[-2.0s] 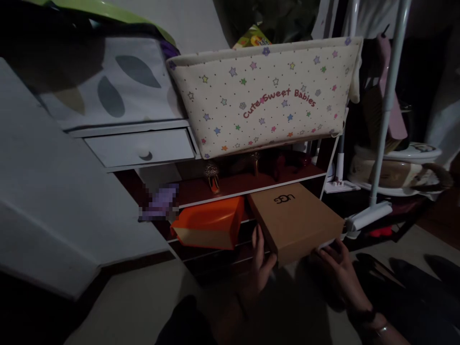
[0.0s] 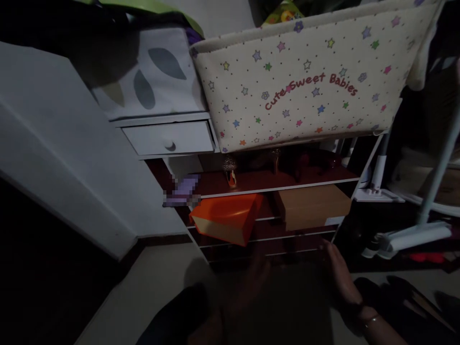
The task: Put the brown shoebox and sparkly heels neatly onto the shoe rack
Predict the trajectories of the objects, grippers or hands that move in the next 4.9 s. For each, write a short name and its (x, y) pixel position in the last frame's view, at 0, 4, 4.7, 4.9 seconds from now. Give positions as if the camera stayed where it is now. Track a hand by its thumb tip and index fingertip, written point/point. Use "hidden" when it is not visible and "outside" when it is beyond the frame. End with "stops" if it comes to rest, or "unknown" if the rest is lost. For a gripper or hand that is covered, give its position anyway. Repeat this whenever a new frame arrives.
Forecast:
orange shoebox: (226, 218) (251, 238) (252, 217) (252, 215)
left hand: (267, 263)/(263, 247) (222, 266)/(220, 235) (225, 221)/(229, 214) (226, 217)/(228, 211)
right hand: (327, 243)/(319, 239) (272, 270)/(289, 253) (267, 245)/(280, 226) (269, 240)/(278, 223)

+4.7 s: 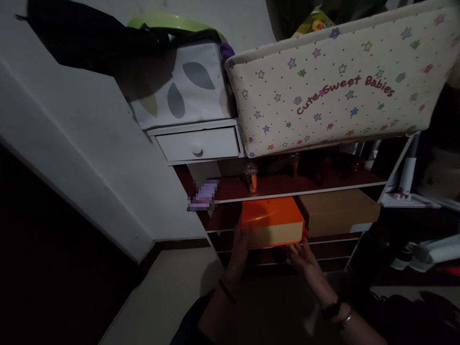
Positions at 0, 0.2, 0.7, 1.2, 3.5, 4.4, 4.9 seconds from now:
brown shoebox: (339, 212) (339, 212) (339, 212) hidden (344, 198) stops
sparkly gold heel: (252, 177) (252, 177) (252, 177) (252, 177) hidden (241, 172) (241, 173)
sparkly gold heel: (295, 165) (295, 165) (295, 165) (295, 165) (297, 167) (289, 172) (279, 168)
left hand: (247, 225)/(249, 219) (248, 221)/(247, 216) (249, 218)/(250, 217) (250, 215)/(251, 216) unknown
right hand: (291, 251)/(301, 232) (293, 246)/(298, 228) (346, 238)/(347, 236) unknown

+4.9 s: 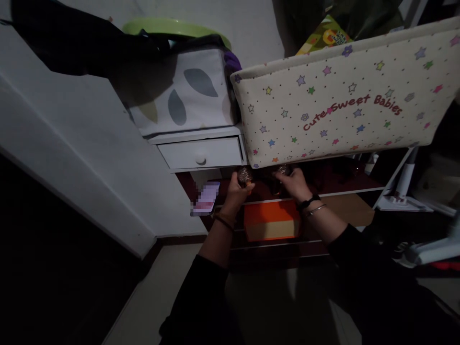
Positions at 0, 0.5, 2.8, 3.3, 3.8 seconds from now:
sparkly gold heel: (282, 173) (272, 177) stops
dark red shoe: (334, 175) (334, 175) (308, 170) (296, 172) (295, 172)
dark red shoe: (352, 170) (352, 170) (359, 169) (354, 168) (337, 168)
left hand: (255, 184)/(245, 174) (257, 184)/(247, 175) (323, 174)/(307, 161) (310, 177)/(297, 169) (309, 177)/(296, 173)
right hand: (273, 173)/(277, 168) (264, 184)/(272, 169) (347, 169)/(359, 163) (339, 167)/(349, 157) (320, 166)/(327, 158)

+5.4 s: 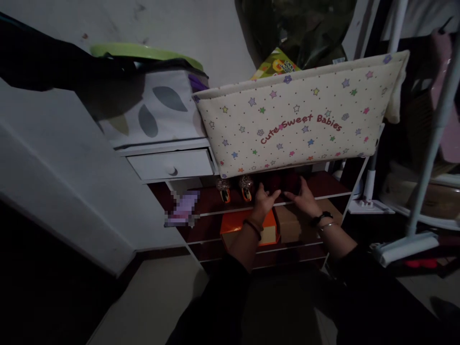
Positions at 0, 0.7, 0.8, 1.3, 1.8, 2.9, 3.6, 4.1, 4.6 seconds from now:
sparkly gold heel: (247, 188) (247, 188) (247, 188) (247, 188) (247, 188) (247, 188) (247, 188) (268, 180) (269, 180)
dark red shoe: (270, 183) (275, 184) (275, 184) (275, 184) (275, 184) (275, 184) (296, 185) (299, 182) (299, 182)
dark red shoe: (292, 181) (292, 185) (292, 185) (292, 185) (292, 185) (290, 181) (316, 178) (322, 179) (322, 179)
left hand: (283, 189)/(268, 181) (272, 255)/(253, 217) (270, 283)/(247, 220) outside/(233, 285) outside/(236, 280) (230, 260)/(225, 247) (212, 257)/(207, 249) stops
right hand: (283, 191)/(294, 173) (291, 248)/(292, 217) (303, 270)/(304, 214) outside/(339, 278) outside/(330, 273) (299, 191)/(285, 176) (298, 187)/(292, 174) (270, 195)/(260, 182) (239, 204)/(222, 192)

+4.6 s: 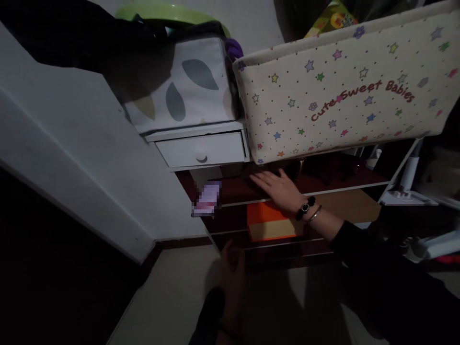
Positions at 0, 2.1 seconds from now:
brown shoebox: (348, 209) (381, 252)
left hand: (242, 249)/(232, 241) (237, 240)/(239, 239)
right hand: (267, 193)/(249, 180) (440, 299)/(405, 273)

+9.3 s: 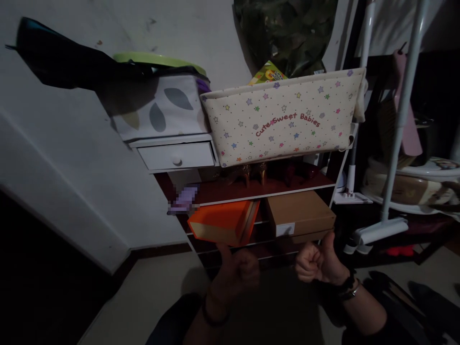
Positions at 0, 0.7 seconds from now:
left hand: (220, 243)/(239, 270) (241, 229)/(262, 234)
right hand: (330, 232)/(319, 267) (300, 237)/(304, 212)

